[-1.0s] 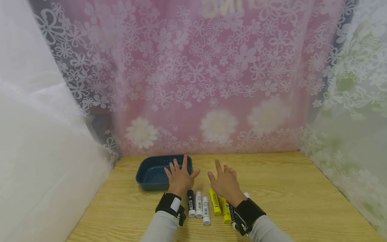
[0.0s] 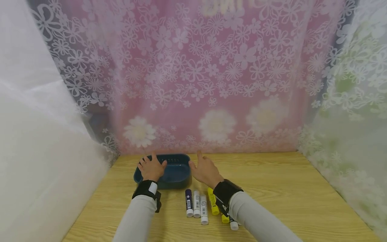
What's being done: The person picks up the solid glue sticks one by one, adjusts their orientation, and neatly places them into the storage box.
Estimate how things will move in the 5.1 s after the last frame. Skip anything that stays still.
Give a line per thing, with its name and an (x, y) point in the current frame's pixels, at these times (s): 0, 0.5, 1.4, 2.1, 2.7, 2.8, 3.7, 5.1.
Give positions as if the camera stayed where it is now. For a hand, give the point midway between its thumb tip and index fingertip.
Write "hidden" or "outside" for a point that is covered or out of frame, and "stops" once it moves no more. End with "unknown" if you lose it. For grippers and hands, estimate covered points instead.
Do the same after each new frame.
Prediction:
dark blue storage box: (163, 171) (163, 171) (163, 170) (164, 170) (170, 170) (171, 170) (190, 167) (210, 169)
left hand: (162, 156) (149, 162) (146, 169) (146, 169) (152, 168) (153, 167) unknown
right hand: (197, 155) (192, 159) (190, 170) (190, 170) (197, 168) (198, 167) (218, 165) (240, 168)

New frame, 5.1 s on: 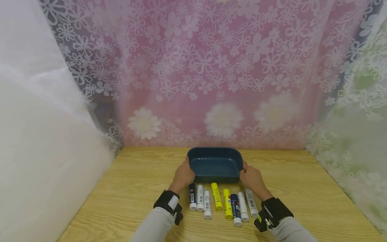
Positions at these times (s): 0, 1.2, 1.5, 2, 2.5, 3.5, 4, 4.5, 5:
right hand: (246, 165) (248, 168) (248, 168) (248, 167) (248, 167) (249, 167) (251, 170) (251, 189) (252, 194)

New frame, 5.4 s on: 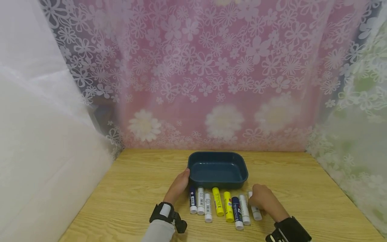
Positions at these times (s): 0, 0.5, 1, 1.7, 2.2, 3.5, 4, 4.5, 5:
white glue stick with barcode: (255, 206) (254, 205) (254, 205) (254, 171) (243, 155) hidden hidden hidden hidden
right hand: (255, 200) (255, 201) (255, 199) (253, 168) (242, 153) (234, 171) stops

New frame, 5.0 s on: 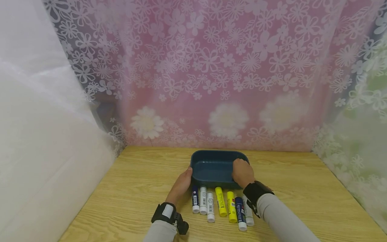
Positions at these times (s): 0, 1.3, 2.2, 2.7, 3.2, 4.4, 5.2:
right hand: (238, 169) (238, 167) (244, 158) (250, 162) (248, 182) (247, 198) (248, 197)

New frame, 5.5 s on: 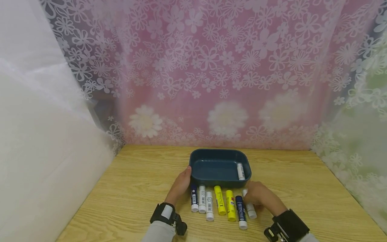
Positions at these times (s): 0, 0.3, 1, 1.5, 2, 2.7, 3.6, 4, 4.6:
white glue stick: (249, 204) (250, 202) (250, 200) (251, 201) (251, 200) (254, 196) (251, 176) (247, 164) (237, 154)
right hand: (249, 197) (250, 197) (251, 195) (250, 195) (251, 194) (253, 193) (250, 174) (246, 163) (237, 154)

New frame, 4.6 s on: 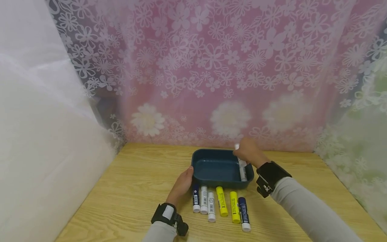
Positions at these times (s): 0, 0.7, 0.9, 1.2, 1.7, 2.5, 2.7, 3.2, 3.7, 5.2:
white glue stick: (240, 155) (241, 160) (240, 164) (238, 168) (237, 172) (237, 175) (237, 175) (236, 174) stops
right hand: (241, 154) (242, 156) (242, 160) (240, 164) (239, 166) (238, 168) (238, 168) (238, 166) (238, 166) (240, 162)

